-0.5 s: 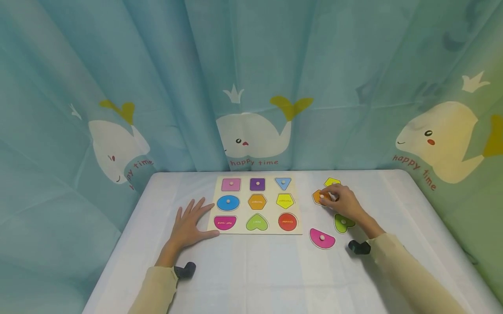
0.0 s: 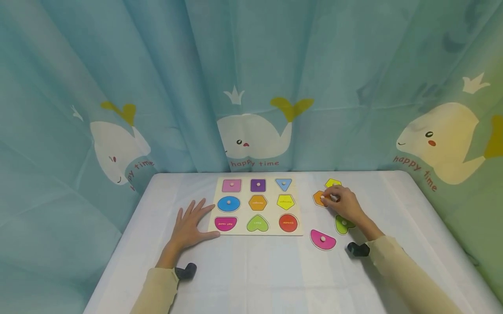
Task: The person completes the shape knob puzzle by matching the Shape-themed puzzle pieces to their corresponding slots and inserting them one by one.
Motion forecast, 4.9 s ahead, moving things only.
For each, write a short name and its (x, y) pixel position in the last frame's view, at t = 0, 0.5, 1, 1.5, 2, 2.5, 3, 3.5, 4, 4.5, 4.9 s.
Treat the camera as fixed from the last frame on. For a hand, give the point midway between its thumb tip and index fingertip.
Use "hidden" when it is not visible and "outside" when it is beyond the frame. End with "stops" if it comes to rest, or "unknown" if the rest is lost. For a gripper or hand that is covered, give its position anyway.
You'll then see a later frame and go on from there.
orange hexagon puzzle piece: (322, 199) (322, 199) (322, 199) (311, 191) (286, 189) (265, 195) (259, 200) stops
right hand: (323, 199) (323, 199) (323, 199) (312, 192) (285, 189) (265, 195) (258, 200) stops

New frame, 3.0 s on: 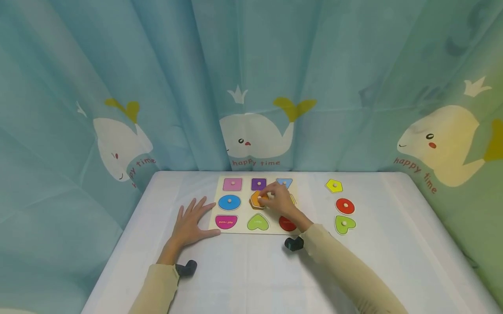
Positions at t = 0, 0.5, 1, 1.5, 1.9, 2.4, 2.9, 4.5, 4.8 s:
right hand: (259, 199) (258, 202) (258, 202) (258, 202) (258, 202) (266, 202) (272, 199) (334, 184) (336, 185)

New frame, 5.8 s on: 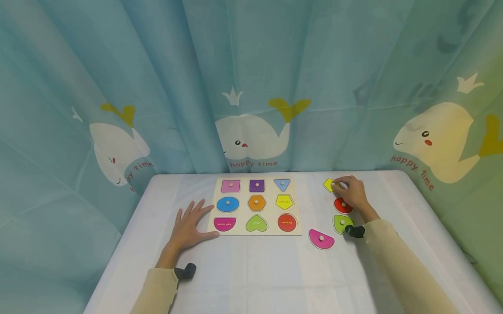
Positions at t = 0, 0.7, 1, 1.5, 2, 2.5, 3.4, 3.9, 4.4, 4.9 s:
yellow pentagon puzzle piece: (332, 185) (329, 184) (324, 184) (311, 186) (295, 191) (286, 198) (285, 201) stops
right hand: (335, 185) (333, 184) (326, 184) (313, 186) (297, 191) (288, 197) (285, 201) (285, 202) (285, 202) (292, 203)

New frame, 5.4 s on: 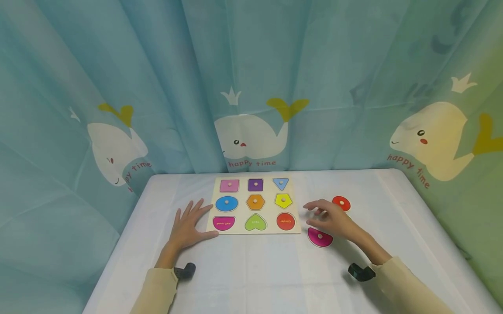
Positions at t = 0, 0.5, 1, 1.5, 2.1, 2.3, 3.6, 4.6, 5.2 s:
magenta semicircle puzzle piece: (319, 238) (319, 238) (319, 238) (319, 237) (320, 238) (317, 234) (258, 205) (224, 219) (224, 224)
right hand: (306, 217) (317, 236) (319, 241) (320, 239) (319, 239) (318, 234) (257, 205) (223, 218) (222, 224)

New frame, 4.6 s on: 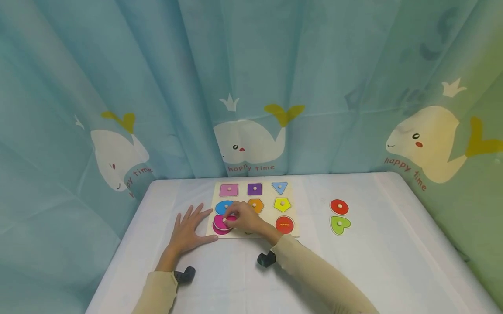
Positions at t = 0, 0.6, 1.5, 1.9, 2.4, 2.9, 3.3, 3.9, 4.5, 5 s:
right hand: (223, 222) (222, 227) (222, 227) (224, 221) (250, 210) (287, 204) (308, 203) (333, 214) (338, 224) (339, 224)

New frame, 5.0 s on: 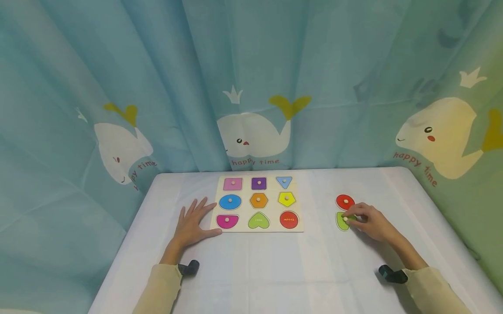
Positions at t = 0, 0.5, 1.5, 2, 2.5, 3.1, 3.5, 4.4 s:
green heart puzzle piece: (345, 221) (345, 220) (346, 220) (340, 208) (314, 199) (282, 202) (268, 206) (256, 218)
right hand: (345, 221) (345, 221) (348, 222) (340, 209) (314, 199) (284, 202) (269, 206) (257, 217)

